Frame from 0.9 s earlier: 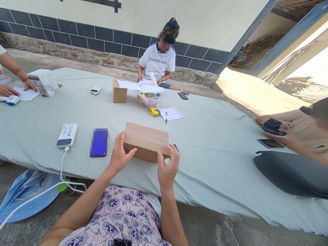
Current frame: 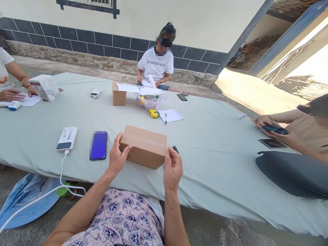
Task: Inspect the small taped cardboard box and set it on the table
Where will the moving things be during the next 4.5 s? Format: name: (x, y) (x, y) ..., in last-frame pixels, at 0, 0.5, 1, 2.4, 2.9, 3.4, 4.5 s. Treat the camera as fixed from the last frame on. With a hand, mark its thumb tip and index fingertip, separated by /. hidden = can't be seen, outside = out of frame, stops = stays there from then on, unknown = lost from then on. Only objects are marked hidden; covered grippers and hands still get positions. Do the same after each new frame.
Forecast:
small taped cardboard box with scribbles: (145, 147) (143, 159) (144, 152) (144, 149) (144, 151) (143, 156) (146, 145)
left hand: (130, 144)/(122, 133) (123, 139)/(120, 140) (125, 142)/(125, 135) (124, 143)/(124, 141) (118, 139)/(123, 138) (125, 150)/(131, 144) (134, 147)/(130, 133)
right hand: (168, 155)/(169, 149) (170, 159)/(171, 148) (168, 154)/(168, 145) (167, 155)/(167, 150) (170, 158)/(172, 147) (170, 147)/(170, 140) (156, 147)/(160, 140)

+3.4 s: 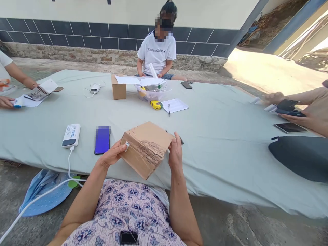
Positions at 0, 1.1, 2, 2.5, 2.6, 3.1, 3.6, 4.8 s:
small taped cardboard box with scribbles: (147, 148) (148, 137) (142, 133) (140, 132) (141, 132) (143, 133) (143, 133) (143, 124)
black marker pen: hidden hidden (169, 137) (171, 137) (175, 138) (174, 151) (185, 154) (169, 141)
left hand: (127, 143)/(133, 137) (136, 140)/(132, 126) (131, 137)/(127, 126) (130, 137)/(126, 126) (130, 137)/(127, 126) (132, 137)/(127, 125) (131, 137)/(128, 126) (124, 140)/(123, 133)
right hand: (174, 137)/(174, 131) (158, 138)/(163, 131) (170, 141)/(169, 135) (171, 143)/(168, 138) (171, 140)/(173, 136) (171, 151)/(175, 147) (181, 150)/(179, 149) (167, 146)/(165, 142)

